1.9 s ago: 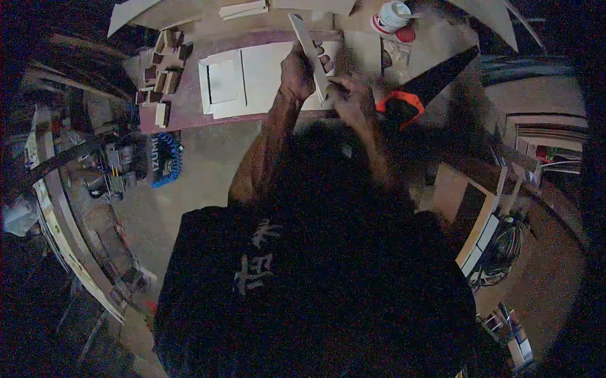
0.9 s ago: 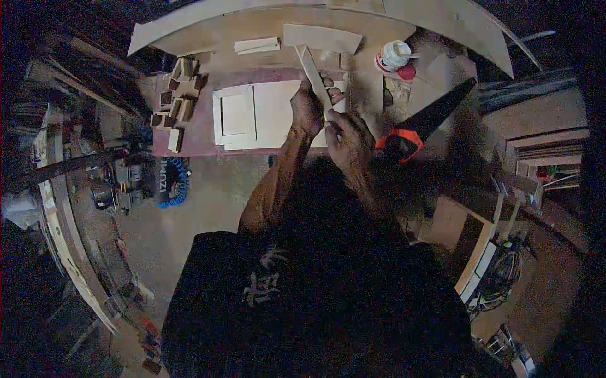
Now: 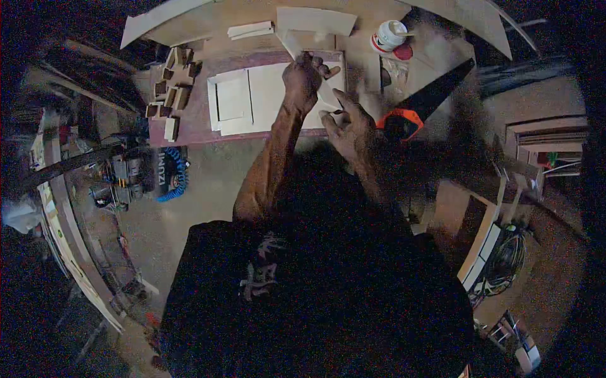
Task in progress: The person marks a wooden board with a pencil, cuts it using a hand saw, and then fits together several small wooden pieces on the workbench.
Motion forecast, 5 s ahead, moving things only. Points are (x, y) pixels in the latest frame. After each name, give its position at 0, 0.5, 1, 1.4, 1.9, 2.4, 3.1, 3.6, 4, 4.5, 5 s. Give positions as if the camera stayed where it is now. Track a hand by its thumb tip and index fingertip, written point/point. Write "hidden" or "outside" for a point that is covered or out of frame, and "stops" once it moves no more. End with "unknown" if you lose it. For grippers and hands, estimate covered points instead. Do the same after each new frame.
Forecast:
long pale wooden strip: (311, 72) (310, 76) (309, 78) (314, 77) (323, 66) (341, 78) (372, 82) (367, 85) (363, 100) (354, 102) (286, 95)
left hand: (311, 56)/(318, 57) (303, 55)/(313, 61) (305, 60)/(314, 59) (307, 53)/(320, 60) (320, 47)/(334, 59) (348, 69)/(354, 80) (345, 119)/(348, 106) (344, 112)/(338, 91) (340, 123)/(337, 107) (330, 120)/(325, 102) (284, 97)/(286, 100)
right hand: (324, 115)/(336, 92) (324, 122)/(334, 98) (336, 125)/(331, 104) (342, 124)/(337, 105) (342, 125)/(340, 108) (369, 86)/(366, 72) (397, 59)/(396, 58) (402, 73)/(394, 74) (395, 85)/(392, 88) (386, 91)/(382, 94) (324, 97)/(328, 93)

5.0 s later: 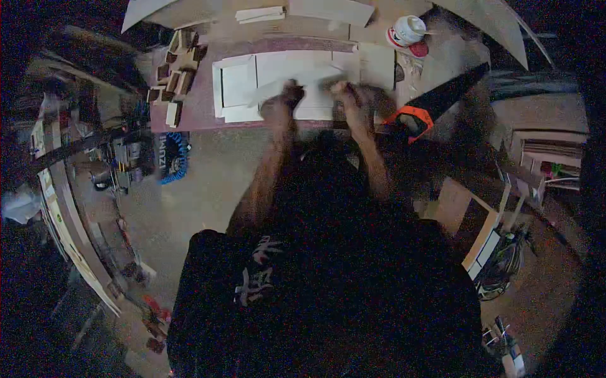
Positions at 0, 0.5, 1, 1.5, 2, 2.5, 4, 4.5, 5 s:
long pale wooden strip: (295, 85) (247, 119) (243, 128) (234, 118) (232, 117) (298, 79) (305, 76) (297, 89) (306, 78)
short flat rectangular wooden piece: hidden hidden (309, 58) (302, 58) (282, 25) stops
left hand: (294, 87)/(295, 90) (240, 122)/(244, 119) (236, 128)/(242, 128) (230, 118)/(234, 119) (230, 118)/(233, 120) (283, 81)/(284, 80) (307, 76)/(306, 87) (299, 93)/(292, 97) (288, 52)/(295, 69)
right hand: (336, 90)/(339, 85) (318, 113)/(319, 100) (316, 63)/(313, 47) (308, 59)/(308, 44) (297, 26)/(301, 19) (341, 91)/(344, 67) (348, 111)/(353, 90) (318, 113)/(323, 111) (322, 113)/(328, 112)

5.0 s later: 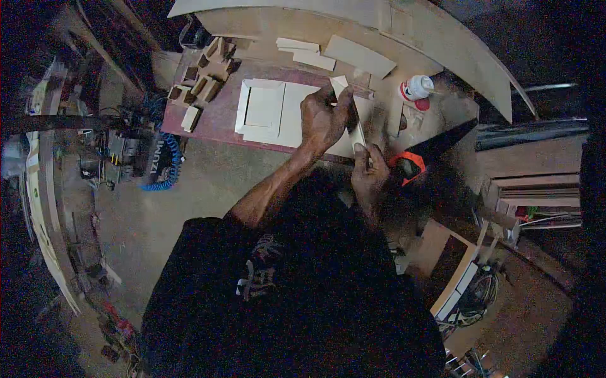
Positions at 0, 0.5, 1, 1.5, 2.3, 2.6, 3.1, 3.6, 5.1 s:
long pale wooden strip: (352, 115) (354, 113) (356, 120) (351, 121) (351, 138) (349, 140) (346, 136) (342, 139) (341, 122)
left hand: (351, 92)/(348, 106) (352, 90)/(347, 105) (362, 96)/(354, 106) (355, 96)/(356, 109) (364, 131)/(353, 140) (364, 134)/(352, 141) (360, 128)/(348, 137) (357, 131)/(345, 140) (342, 111)/(345, 113)
right hand: (355, 147)/(358, 147) (360, 145)/(359, 149) (357, 147)/(355, 141) (353, 146)/(349, 144) (384, 115)/(379, 109) (380, 119)/(379, 113) (373, 126)/(376, 112) (376, 119)/(378, 117) (347, 158)/(345, 158)

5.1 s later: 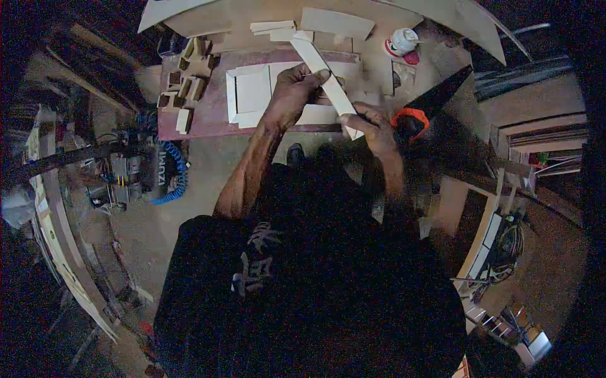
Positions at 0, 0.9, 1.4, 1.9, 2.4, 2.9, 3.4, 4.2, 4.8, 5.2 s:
long pale wooden strip: (328, 84) (317, 78) (315, 78) (314, 77) (313, 76) (314, 78) (316, 83) (323, 90) (353, 77) (370, 77)
left hand: (326, 72)/(329, 74) (312, 70)/(313, 72) (312, 66)/(318, 69) (315, 69)/(318, 71) (315, 67)/(318, 67) (314, 69)/(315, 69) (316, 73)/(318, 74) (316, 78)/(315, 82) (316, 87)/(318, 85) (323, 90)/(320, 84)
right hand: (343, 118)/(341, 120) (348, 108)/(354, 89) (360, 111)/(356, 104) (349, 121)/(346, 117) (347, 119)/(342, 109) (349, 123)/(345, 113) (349, 118)/(347, 112) (352, 123)/(349, 113) (378, 116)/(375, 110) (389, 121)/(385, 115)

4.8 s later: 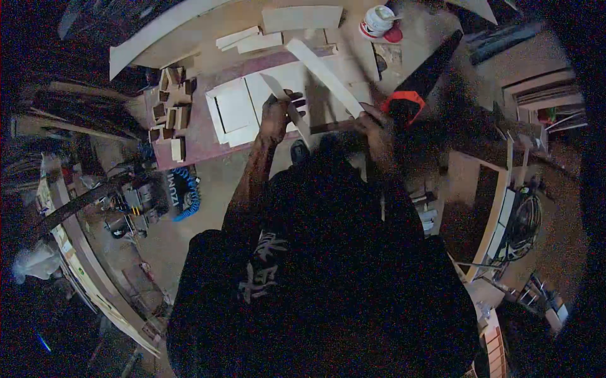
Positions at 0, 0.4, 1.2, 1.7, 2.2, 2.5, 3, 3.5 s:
long pale wooden strip: (327, 77) (346, 71) (289, 99) (269, 147) (258, 138) (254, 136) (255, 138) (264, 119)
thin wooden strip with angled ends: (286, 104) (298, 83) (302, 82) (295, 96) (297, 90) (305, 55) (292, 40) (294, 34)
left hand: (289, 96)/(293, 92) (303, 92)/(300, 86) (300, 107)/(297, 107) (271, 148)/(275, 146) (260, 140)/(268, 140) (255, 139)/(264, 139) (256, 137)/(264, 138) (267, 117)/(273, 121)
right hand: (360, 113)/(357, 106) (375, 115)/(370, 109) (348, 108)/(350, 107) (295, 89)/(307, 88) (297, 84)/(303, 89) (300, 58)/(302, 64) (289, 40)/(291, 40) (340, 68)/(370, 55)

